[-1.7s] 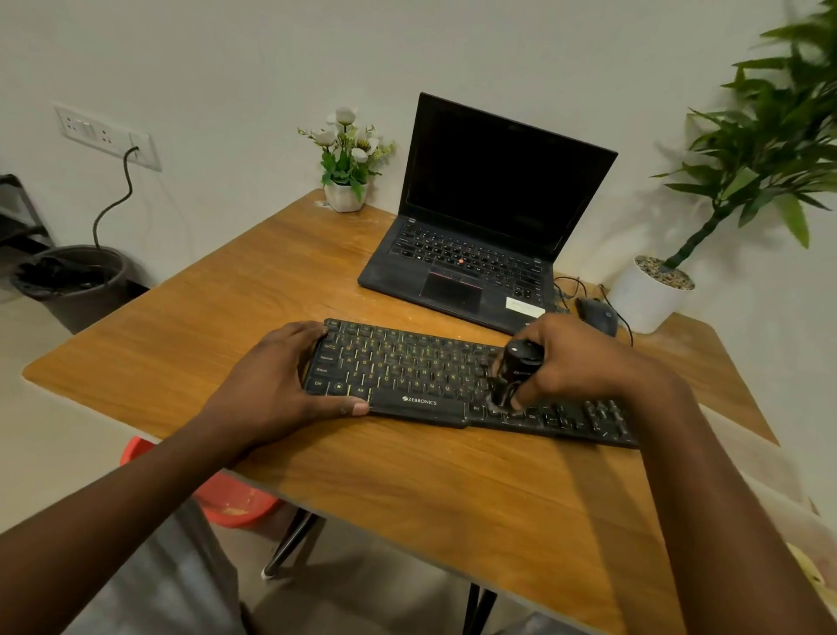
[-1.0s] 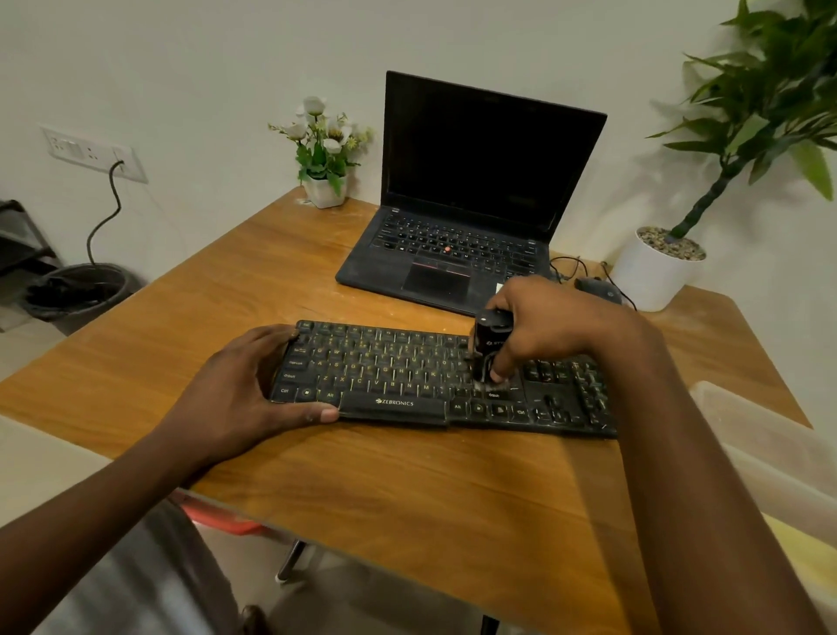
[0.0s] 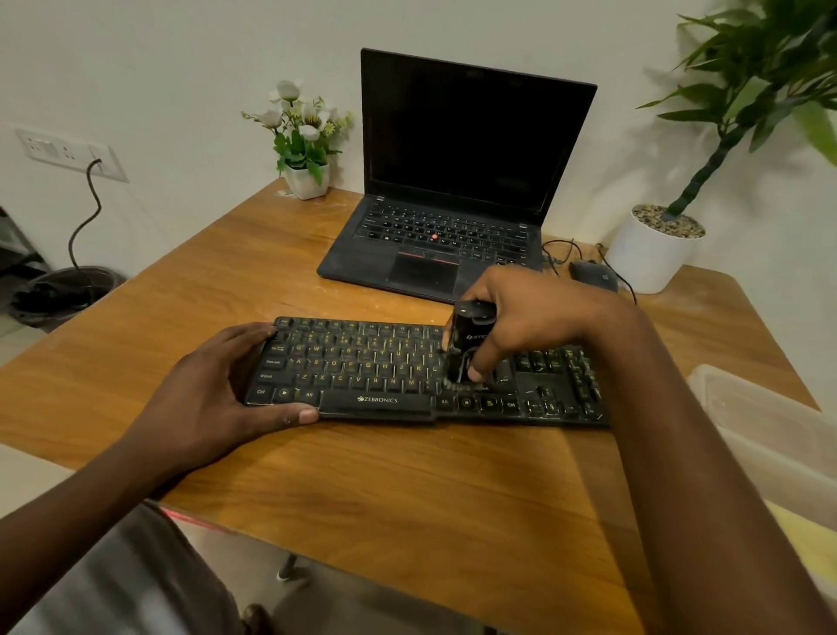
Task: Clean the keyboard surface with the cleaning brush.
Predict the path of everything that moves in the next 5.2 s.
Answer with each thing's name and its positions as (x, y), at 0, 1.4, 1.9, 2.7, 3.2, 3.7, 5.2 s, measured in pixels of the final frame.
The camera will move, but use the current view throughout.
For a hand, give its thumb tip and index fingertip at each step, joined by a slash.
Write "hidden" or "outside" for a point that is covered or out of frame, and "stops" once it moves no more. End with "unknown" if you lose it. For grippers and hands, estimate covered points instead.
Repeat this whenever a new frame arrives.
black cleaning brush: (468, 340) (471, 334) (477, 328) (477, 313) (485, 310) (497, 305) (507, 344)
left hand: (311, 420)/(285, 320) (429, 407)/(399, 332) stops
right hand: (473, 373)/(459, 341) (477, 369)/(465, 335) (479, 362)/(471, 332) (473, 347)/(470, 315) (479, 341)/(481, 311) (492, 338)/(494, 308) (515, 377)/(503, 344)

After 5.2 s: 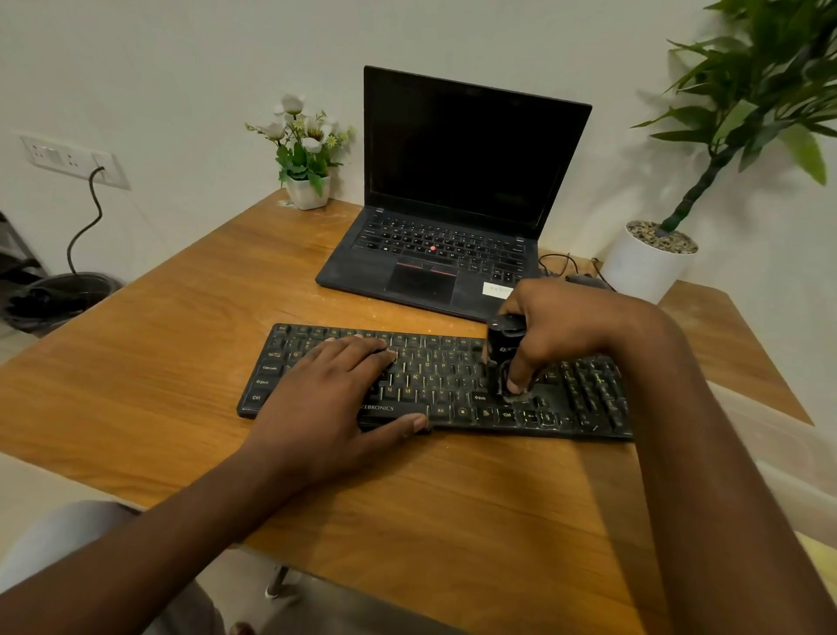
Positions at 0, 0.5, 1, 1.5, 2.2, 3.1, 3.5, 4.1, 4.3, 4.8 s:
black cleaning brush: (504, 354) (499, 352) (497, 353) (485, 368) (475, 370) (518, 364) (491, 363) (475, 351) (487, 322) (515, 353)
right hand: (511, 387)/(500, 354) (506, 387)/(495, 354) (503, 386)/(493, 353) (497, 398)/(480, 367) (480, 402)/(466, 369) (531, 399)/(512, 368) (502, 397)/(484, 365) (480, 384)/(468, 352) (486, 358)/(486, 325) (513, 388)/(508, 353)

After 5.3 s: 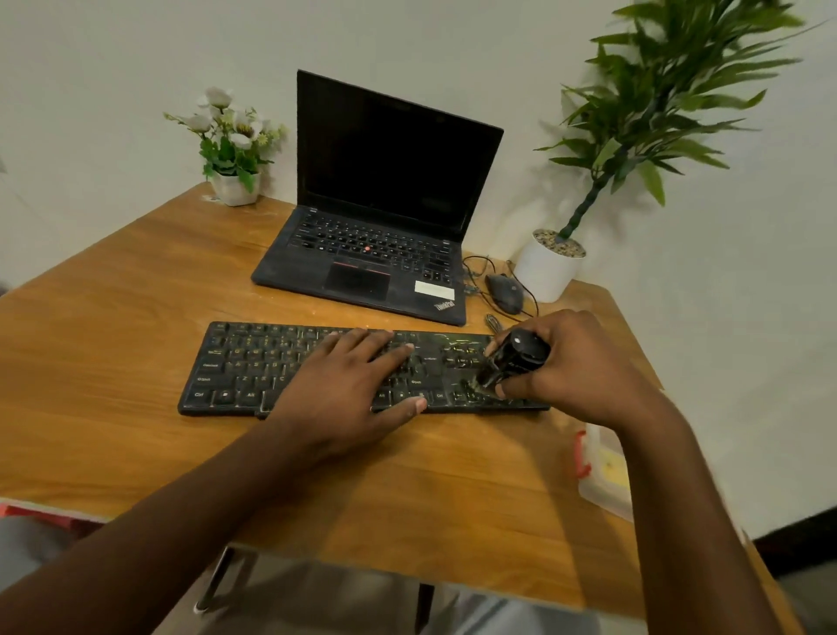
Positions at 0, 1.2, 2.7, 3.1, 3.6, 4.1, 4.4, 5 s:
black cleaning brush: (513, 359) (385, 324) (401, 328) (379, 334) (374, 343) (379, 346) (380, 335) (381, 345)
black external keyboard: (370, 369) (288, 371) stops
left hand: (425, 399)/(411, 338) (343, 396)/(327, 351) stops
right hand: (498, 392)/(495, 361) (387, 351)/(379, 323) (404, 356)/(397, 329) (381, 363)/(371, 334) (380, 372)/(369, 346) (386, 376)/(374, 349) (384, 365)/(369, 335) (386, 375)/(373, 347)

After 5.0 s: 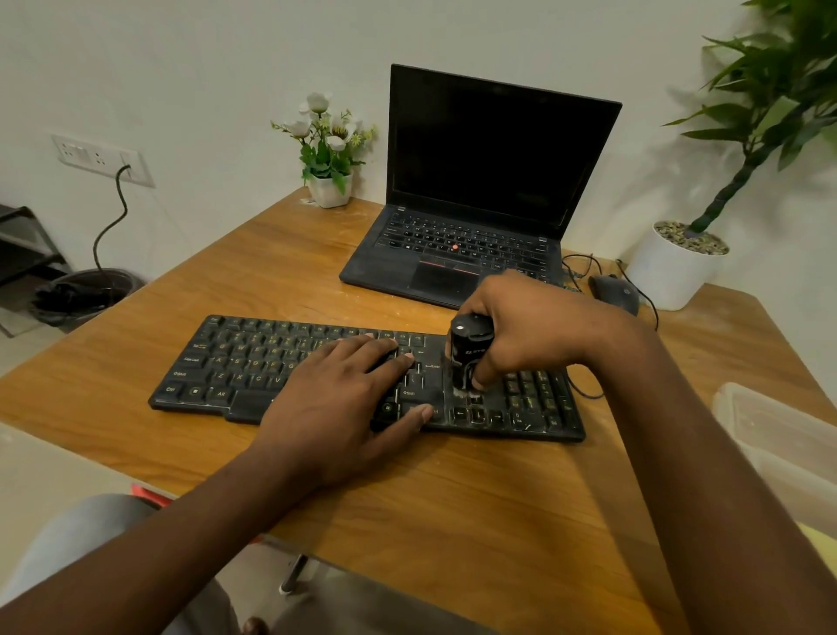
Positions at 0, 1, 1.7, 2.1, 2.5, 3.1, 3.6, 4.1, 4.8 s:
black cleaning brush: (469, 351) (483, 372) (481, 355) (497, 369) (467, 380) (451, 389) (464, 387) (494, 348) (454, 315)
right hand: (474, 385)/(460, 352) (495, 403)/(475, 373) (483, 389)/(468, 354) (512, 402)/(491, 370) (479, 411)/(464, 376) (471, 425)/(460, 387) (482, 418)/(469, 380) (502, 381)/(486, 347) (448, 347)/(440, 311)

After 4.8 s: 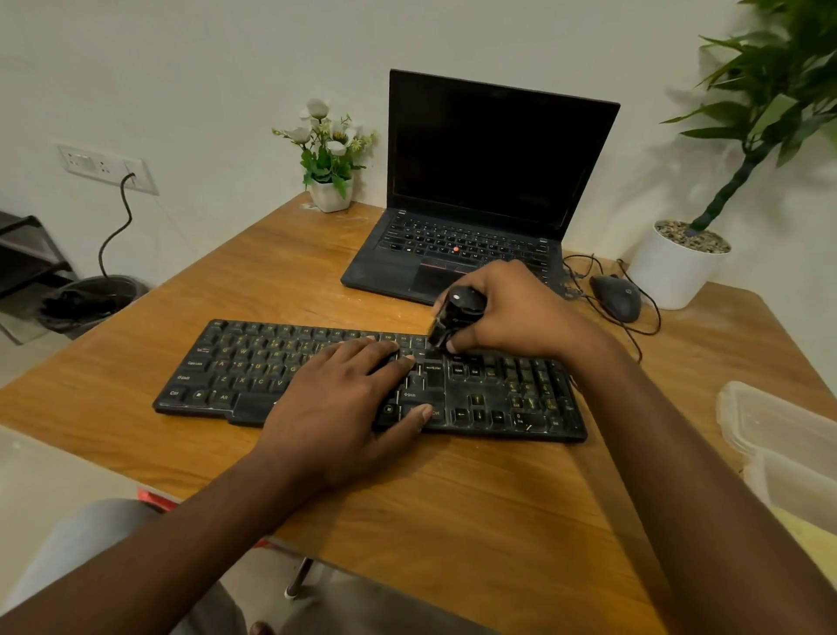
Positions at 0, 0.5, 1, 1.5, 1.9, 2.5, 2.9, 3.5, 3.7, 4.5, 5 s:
black cleaning brush: (455, 317) (485, 321) (486, 306) (501, 322) (473, 308) (524, 308) (558, 317) (551, 316) (549, 320) (553, 328) (532, 336)
right hand: (450, 349)/(442, 313) (486, 349)/(481, 322) (481, 335)/(476, 305) (501, 351)/(498, 322) (466, 345)/(465, 310) (518, 341)/(522, 308) (561, 343)/(561, 317) (554, 342)/(555, 315) (554, 348)/(556, 323) (559, 356)/(561, 331) (539, 368)/(531, 338)

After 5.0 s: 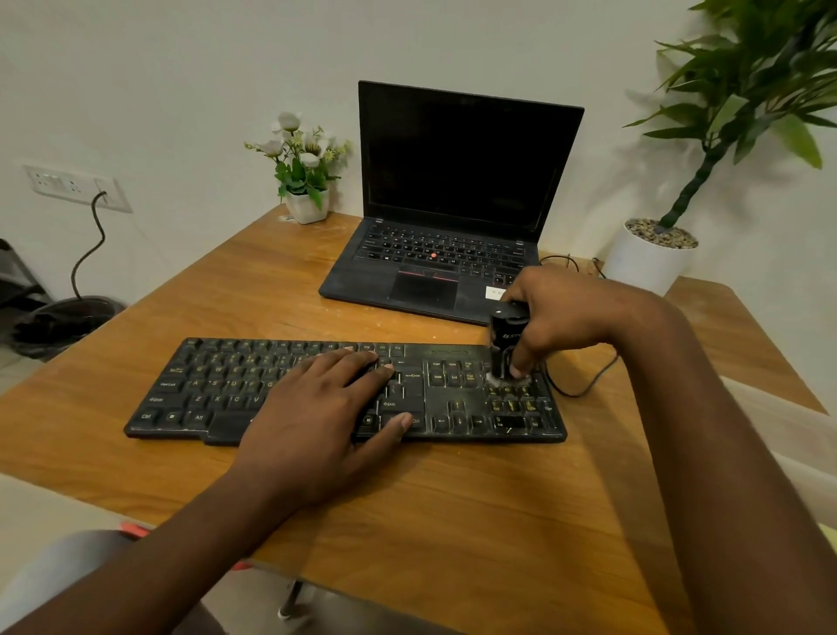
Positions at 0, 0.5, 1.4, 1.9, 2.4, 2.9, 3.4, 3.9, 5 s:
black cleaning brush: (507, 339) (489, 342) (531, 338) (515, 354) (495, 361) (515, 360) (531, 360) (542, 364) (552, 341)
right hand: (516, 371)/(507, 341) (494, 375)/(490, 342) (544, 369)/(531, 343) (530, 387)/(513, 355) (503, 392)/(486, 358) (532, 393)/(512, 361) (549, 393)/(525, 362) (563, 398)/(538, 367) (553, 376)/(550, 342)

